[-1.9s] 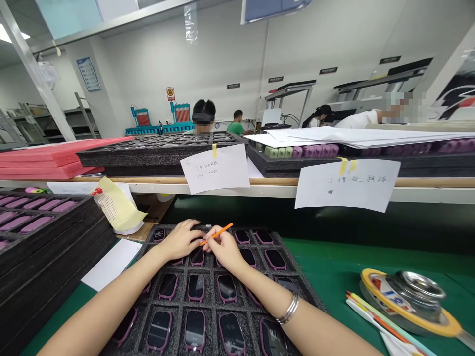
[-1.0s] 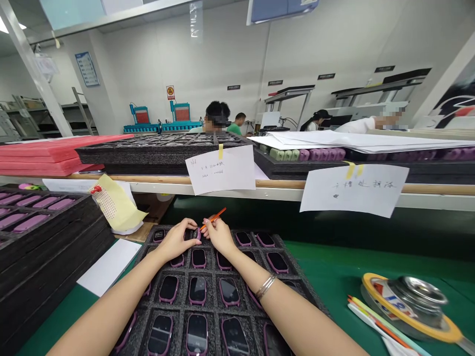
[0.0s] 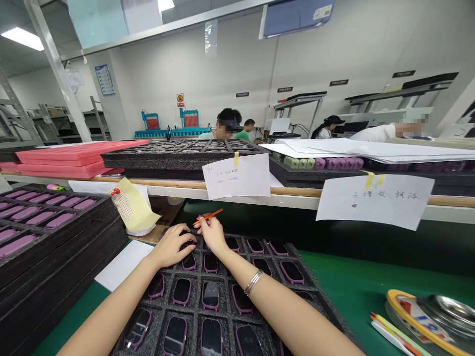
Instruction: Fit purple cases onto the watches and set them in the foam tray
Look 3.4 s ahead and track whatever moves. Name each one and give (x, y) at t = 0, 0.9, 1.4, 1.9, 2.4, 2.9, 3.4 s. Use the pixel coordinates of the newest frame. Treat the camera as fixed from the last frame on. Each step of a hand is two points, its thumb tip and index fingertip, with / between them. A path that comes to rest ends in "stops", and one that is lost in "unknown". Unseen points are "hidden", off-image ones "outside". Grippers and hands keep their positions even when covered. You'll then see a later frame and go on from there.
orange stick tool: (209, 218) (205, 222) (204, 223) (203, 224) (204, 223) (205, 222) (190, 222)
left hand: (193, 247)/(196, 238) (190, 240)/(192, 232) (189, 238)/(189, 228) unknown
right hand: (197, 217)/(197, 216) (193, 222)/(193, 220) (191, 223)/(192, 221) (191, 224)/(191, 222) (191, 224)/(192, 222) (192, 222)/(193, 220) (176, 219)/(177, 218)

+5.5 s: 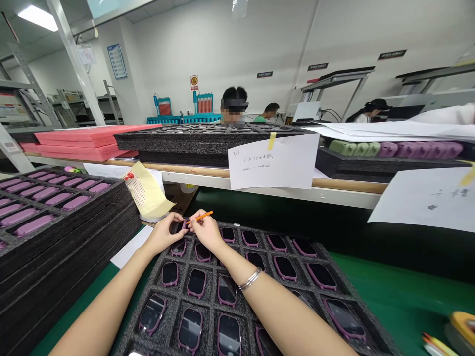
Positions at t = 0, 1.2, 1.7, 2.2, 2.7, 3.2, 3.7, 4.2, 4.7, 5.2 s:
orange stick tool: (200, 218) hidden hidden hidden outside outside outside stops
black foam tray of watches: (237, 299) (237, 299) (237, 299) (237, 318) (236, 280) (240, 272) (244, 272) stops
purple-cased watch: (177, 226) (192, 230) (192, 230) (192, 230) hidden hidden hidden hidden hidden hidden
purple-cased watch: hidden outside outside outside outside outside (326, 348) (328, 341) (330, 332) (333, 323)
purple-cased watch: hidden outside outside outside outside outside outside outside outside (307, 310)
purple-cased watch: hidden outside outside outside outside outside outside outside outside (362, 349)
purple-cased watch: hidden outside outside outside outside outside (235, 308) (248, 310) (262, 311) (259, 289)
left hand: (185, 227)/(186, 218) (187, 233)/(184, 225) (209, 298)/(215, 283) outside outside/(283, 339) (235, 291)/(221, 299) (243, 308)/(234, 295) (282, 337)/(269, 311) (287, 354)/(281, 328) (282, 274)/(282, 281)

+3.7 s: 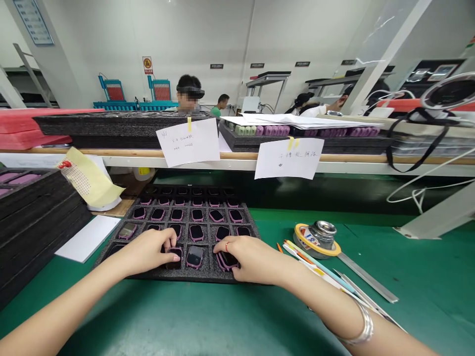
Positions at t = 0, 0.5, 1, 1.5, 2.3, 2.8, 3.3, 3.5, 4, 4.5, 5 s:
purple-cased watch: (227, 259) (225, 253) (224, 246) (222, 238) (221, 242) (223, 246) (228, 246) (223, 251) (219, 251) (223, 255) (228, 249)
purple-cased watch: (222, 263) (218, 252) (215, 243) (212, 234) (209, 235) (210, 237) (215, 237) (210, 240) (205, 241) (210, 247) (214, 239)
purple-cased watch: (194, 257) (194, 257) (200, 244) (192, 222) (189, 201) (184, 197) (193, 196) (185, 192) (180, 196) (188, 205) (187, 197)
purple-cased watch: (173, 255) (182, 253) (191, 251) (183, 233) (195, 245) (196, 243) (199, 248) (195, 250) (190, 254) (194, 270) (198, 250)
left hand: (180, 254)/(175, 248) (205, 263)/(200, 252) (203, 269)/(203, 257) (200, 221)/(203, 227) (197, 219)/(216, 223) (222, 249)/(220, 230) (227, 273)/(219, 234) (227, 278)/(222, 232) (229, 273)/(224, 240) (224, 269)/(231, 246) (228, 282)/(203, 210)
right hand: (238, 265)/(215, 252) (217, 264)/(213, 254) (231, 265)/(216, 256) (233, 247)/(207, 233) (197, 264)/(201, 206) (201, 264)/(206, 202) (199, 264)/(210, 200) (199, 267)/(210, 201) (199, 288)/(208, 208) (204, 271)/(194, 216) (197, 272)/(215, 195)

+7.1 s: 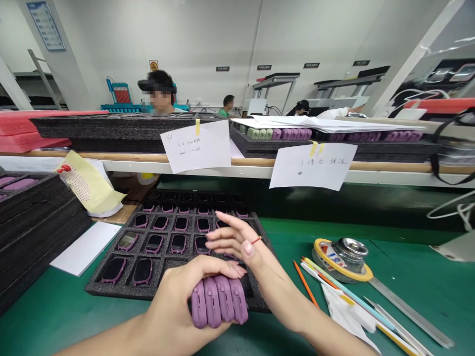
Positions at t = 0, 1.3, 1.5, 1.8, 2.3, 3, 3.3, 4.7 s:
purple-cased watch: (238, 300) (219, 282) (219, 285) (214, 288) (216, 293) (218, 294) (220, 296) (237, 257)
purple-cased watch: (226, 300) (203, 283) (201, 286) (196, 290) (199, 295) (201, 296) (203, 298) (202, 258)
purple-cased watch: (212, 302) (194, 283) (193, 286) (189, 294) (192, 298) (194, 300) (195, 302) (192, 263)
purple-cased watch: (199, 304) (187, 280) (185, 282) (183, 292) (185, 295) (187, 297) (188, 299) (182, 264)
left hand: (238, 314)/(238, 279) (208, 266)/(230, 270) (204, 268)/(229, 269) (200, 259)/(233, 279) (202, 267)/(239, 287) (205, 270)/(228, 268) (204, 271)/(224, 269) (202, 250)/(204, 242)
right hand: (246, 240)/(218, 214) (234, 260)/(241, 271) (248, 259)/(249, 254) (212, 325)/(215, 259) (223, 312)/(218, 260) (270, 263)/(272, 268) (256, 297)/(247, 299) (236, 272)/(228, 248)

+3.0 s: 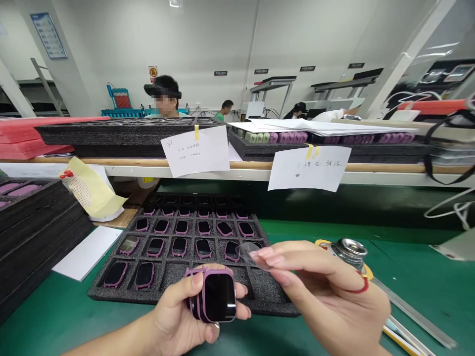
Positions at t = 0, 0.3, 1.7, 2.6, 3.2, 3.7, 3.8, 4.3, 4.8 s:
purple-cased watch: (219, 296) (221, 297) (237, 259) (235, 281) stops
purple-cased watch: (202, 298) (204, 299) (203, 260) (212, 285) (212, 296) (215, 297) (214, 298) (222, 302) (221, 295)
purple-cased watch: (195, 302) (197, 303) (193, 266) (197, 288) (195, 298) (199, 298) (198, 300) (205, 295) (200, 293)
purple-cased watch: (189, 299) (189, 300) (184, 266) (190, 290) (188, 299) (190, 301) (189, 302) (193, 287) (192, 286)
left hand: (205, 272)/(228, 270) (205, 273)/(224, 270) (203, 252)/(205, 245) (209, 253)/(222, 281) (207, 257)/(226, 277) (206, 260)/(230, 279) (206, 259)/(228, 279) (208, 264)/(221, 281) (207, 262)/(218, 276)
right hand: (269, 264)/(270, 269) (256, 297)/(247, 299) (236, 274)/(229, 250) (222, 283)/(221, 291) (253, 255)/(253, 248) (238, 332)/(215, 327) (232, 330)/(211, 329) (210, 325)/(209, 273) (226, 308)/(214, 269)

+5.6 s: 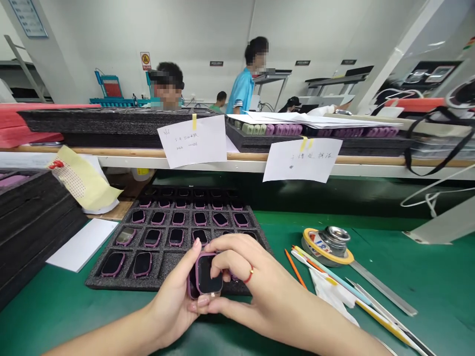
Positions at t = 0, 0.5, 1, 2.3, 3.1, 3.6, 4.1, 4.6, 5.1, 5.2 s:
purple-cased watch: (241, 271) (258, 266) (258, 266) (258, 266) (258, 266) (258, 266) (258, 266) hidden hidden hidden
purple-cased watch: (209, 274) (210, 275) (209, 277) (217, 263) hidden hidden hidden hidden hidden hidden
purple-cased watch: (192, 282) (194, 286) (192, 286) (196, 271) (204, 264) (211, 278) (211, 281) (210, 280) (218, 291) (214, 285)
left hand: (202, 237)/(219, 274) (205, 238)/(227, 269) (203, 239)/(224, 270) (202, 234)/(209, 253) (203, 231)/(218, 265) (211, 242)/(229, 265) (206, 244)/(236, 268) (205, 243)/(228, 266) (211, 249)/(221, 279) (205, 242)/(222, 278)
right hand: (210, 301)/(214, 279) (246, 236)/(248, 249) (248, 245)/(247, 244) (222, 270)/(214, 241) (208, 284)/(215, 268) (237, 254)/(239, 265) (251, 244)/(252, 244) (236, 304)/(208, 300) (206, 312)/(203, 263) (208, 309)/(205, 262)

